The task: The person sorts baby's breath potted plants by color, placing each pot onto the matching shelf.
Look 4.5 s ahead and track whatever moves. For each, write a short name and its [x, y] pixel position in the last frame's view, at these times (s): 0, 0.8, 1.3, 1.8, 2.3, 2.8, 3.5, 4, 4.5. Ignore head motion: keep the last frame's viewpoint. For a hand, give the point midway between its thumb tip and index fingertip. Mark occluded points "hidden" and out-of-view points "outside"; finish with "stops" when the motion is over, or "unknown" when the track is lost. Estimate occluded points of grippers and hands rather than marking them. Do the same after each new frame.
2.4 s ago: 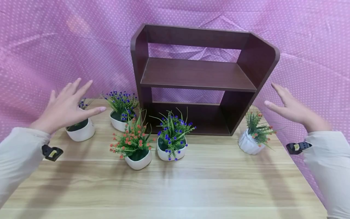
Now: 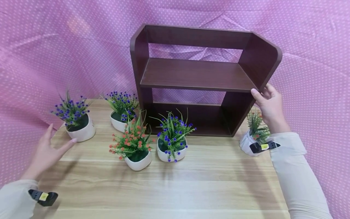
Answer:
purple flowers in white pot: [77, 120] [77, 120] [77, 120] [77, 119] [77, 119] [76, 120] [64, 120] [63, 117] [70, 112]
left hand: [61, 131] [68, 133] [57, 138] [74, 129] [78, 125] [76, 126] [66, 127] [66, 124] [73, 120]

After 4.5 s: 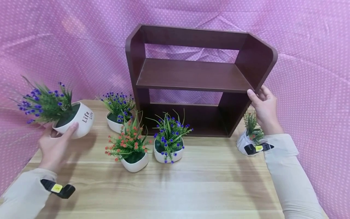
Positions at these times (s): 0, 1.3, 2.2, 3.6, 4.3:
purple flowers in white pot: [63, 113] [94, 89] [150, 65] [165, 51] [165, 52]
left hand: [68, 121] [96, 104] [148, 81] [161, 58] [157, 63]

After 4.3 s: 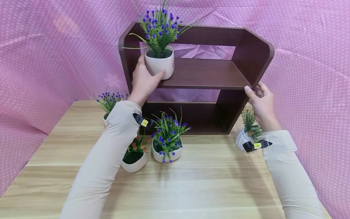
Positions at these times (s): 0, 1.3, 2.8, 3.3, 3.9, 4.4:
left hand: [151, 62] [149, 59] [104, 86] [85, 103] [86, 115] [97, 118]

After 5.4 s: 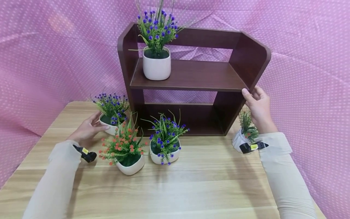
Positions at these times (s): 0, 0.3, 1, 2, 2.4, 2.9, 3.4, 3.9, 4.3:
purple flowers in white pot: [112, 115] [112, 115] [109, 118] [108, 120] [107, 120] [104, 122] [95, 122] [81, 116] [75, 110]
left hand: [101, 119] [104, 118] [100, 123] [101, 124] [99, 125] [95, 128] [85, 128] [70, 125] [63, 122]

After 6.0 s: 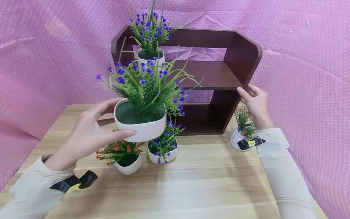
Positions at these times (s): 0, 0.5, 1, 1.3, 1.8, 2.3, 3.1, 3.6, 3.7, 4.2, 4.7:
purple flowers in white pot: [142, 105] [164, 101] [180, 96] [186, 82] [188, 63] [190, 58] [190, 57] [189, 57] [190, 57] [191, 55] [193, 53]
left hand: [127, 115] [149, 111] [165, 105] [172, 93] [176, 74] [180, 68] [177, 68] [175, 77] [175, 77] [184, 78] [197, 71]

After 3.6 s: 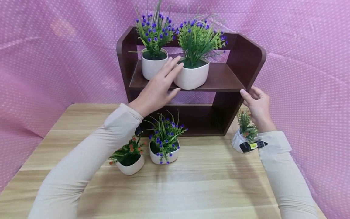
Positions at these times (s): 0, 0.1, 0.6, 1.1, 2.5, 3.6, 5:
left hand: [179, 77] [179, 78] [188, 79] [200, 72] [198, 72] [173, 67] [103, 127]

